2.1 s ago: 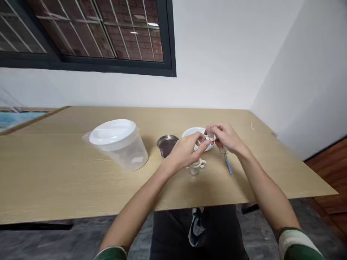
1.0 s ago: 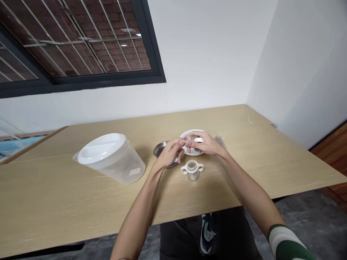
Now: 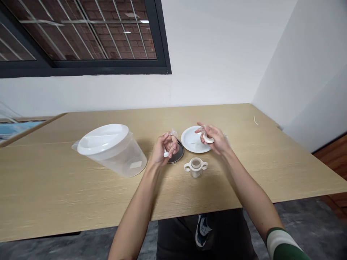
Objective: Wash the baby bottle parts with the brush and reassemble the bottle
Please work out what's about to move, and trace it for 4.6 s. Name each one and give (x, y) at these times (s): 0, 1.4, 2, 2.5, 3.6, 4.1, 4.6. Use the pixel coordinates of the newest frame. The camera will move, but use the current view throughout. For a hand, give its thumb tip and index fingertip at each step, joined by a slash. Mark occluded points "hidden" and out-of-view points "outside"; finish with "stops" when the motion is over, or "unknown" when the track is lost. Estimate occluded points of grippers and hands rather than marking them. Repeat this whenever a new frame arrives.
clear plastic pitcher with white lid: (112, 149) (112, 149) (112, 149) (112, 149) (112, 149) (118, 156) (126, 148)
clear silicone nipple: (201, 131) (200, 145) stops
thin bottle straw with white weight: (170, 144) (179, 137) (191, 137) (196, 139) (199, 141) stops
left hand: (170, 132)/(168, 145) (184, 138)/(184, 138) (190, 135)/(189, 137) (193, 140)/(191, 142) (29, 171)/(19, 168) (78, 136)/(97, 146) (90, 124)/(92, 132)
right hand: (204, 128)/(197, 125) (204, 141)/(206, 139) (216, 132)/(214, 134) (218, 131)/(216, 133) (225, 131)/(225, 136) (233, 123)/(233, 130) (251, 124)/(254, 131)

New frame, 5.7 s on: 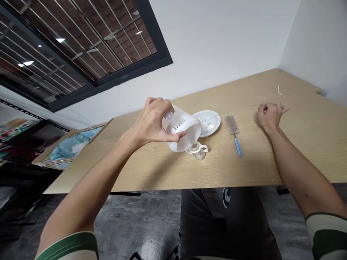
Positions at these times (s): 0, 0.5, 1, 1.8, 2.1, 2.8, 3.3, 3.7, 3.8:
clear plastic pitcher with white lid: (182, 130) (181, 128) (135, 117) (183, 99) (160, 104) (181, 97) (173, 112) (190, 99) (179, 97)
left hand: (181, 119)/(170, 116) (182, 133)/(171, 117) (114, 99)/(113, 106) (208, 99)/(199, 90) (184, 99)/(171, 94) (207, 89)/(194, 84) (197, 102)/(183, 99) (212, 93)/(199, 87) (204, 91)/(192, 86)

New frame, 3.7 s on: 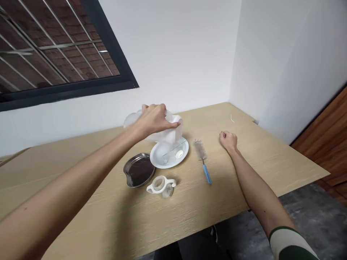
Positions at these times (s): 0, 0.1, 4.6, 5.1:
clear plastic pitcher with white lid: (156, 128) (142, 126) (56, 194) (56, 194)
left hand: (178, 124)/(165, 118) (170, 122)/(157, 117) unknown
right hand: (222, 133)/(221, 138) (221, 133)/(221, 138) (199, 168)/(215, 165) (205, 167)/(212, 168)

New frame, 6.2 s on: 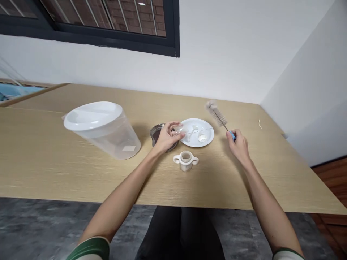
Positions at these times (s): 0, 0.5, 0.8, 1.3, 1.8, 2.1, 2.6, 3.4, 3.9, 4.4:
bottle brush with blue handle: (222, 123) (212, 129) (203, 135) (207, 133) (211, 133) (214, 132) (210, 135) (215, 129) (215, 128) (212, 133)
left hand: (186, 135)/(179, 124) (182, 132)/(175, 118) (186, 134)/(179, 123) (186, 133)/(180, 123) (185, 133)/(178, 119) (185, 134)/(179, 118) (185, 135)/(180, 121) stops
right hand: (228, 132)/(228, 135) (221, 139)/(220, 137) (214, 145)/(212, 138) (218, 143)/(216, 137) (219, 142)/(218, 138) (221, 141)/(218, 137) (220, 142)/(218, 137) (223, 140)/(220, 135) (224, 139)/(221, 135) (222, 141)/(219, 137)

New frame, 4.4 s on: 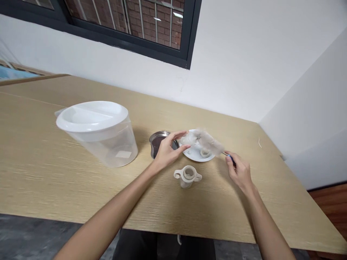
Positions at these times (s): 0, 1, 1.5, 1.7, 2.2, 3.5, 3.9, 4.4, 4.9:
bottle brush with blue handle: (217, 149) (216, 146) (218, 146) (215, 148) (216, 145) (217, 144) (216, 144) (214, 152) (211, 155)
left hand: (190, 147)/(186, 133) (184, 136)/(182, 130) (188, 143)/(186, 131) (190, 145)/(188, 133) (191, 150)/(186, 135) (191, 149)/(186, 132) (191, 147)/(182, 132) (192, 149)/(189, 134) (194, 156)/(194, 140)
right hand: (227, 158)/(224, 153) (226, 158)/(222, 153) (227, 158)/(224, 153) (225, 159)/(221, 154) (226, 158)/(222, 152) (227, 156)/(223, 152) (227, 157)/(223, 153) (226, 159)/(229, 159) (221, 163)/(221, 162)

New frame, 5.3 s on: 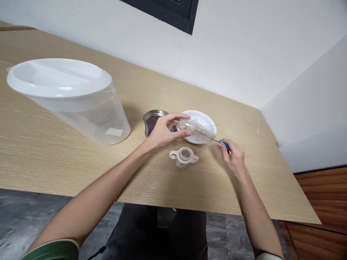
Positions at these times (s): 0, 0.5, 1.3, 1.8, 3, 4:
left hand: (191, 134)/(190, 120) (191, 134)/(191, 117) (190, 131)/(187, 112) (189, 125)/(185, 113) (188, 125)/(185, 114) (190, 128)/(187, 119)

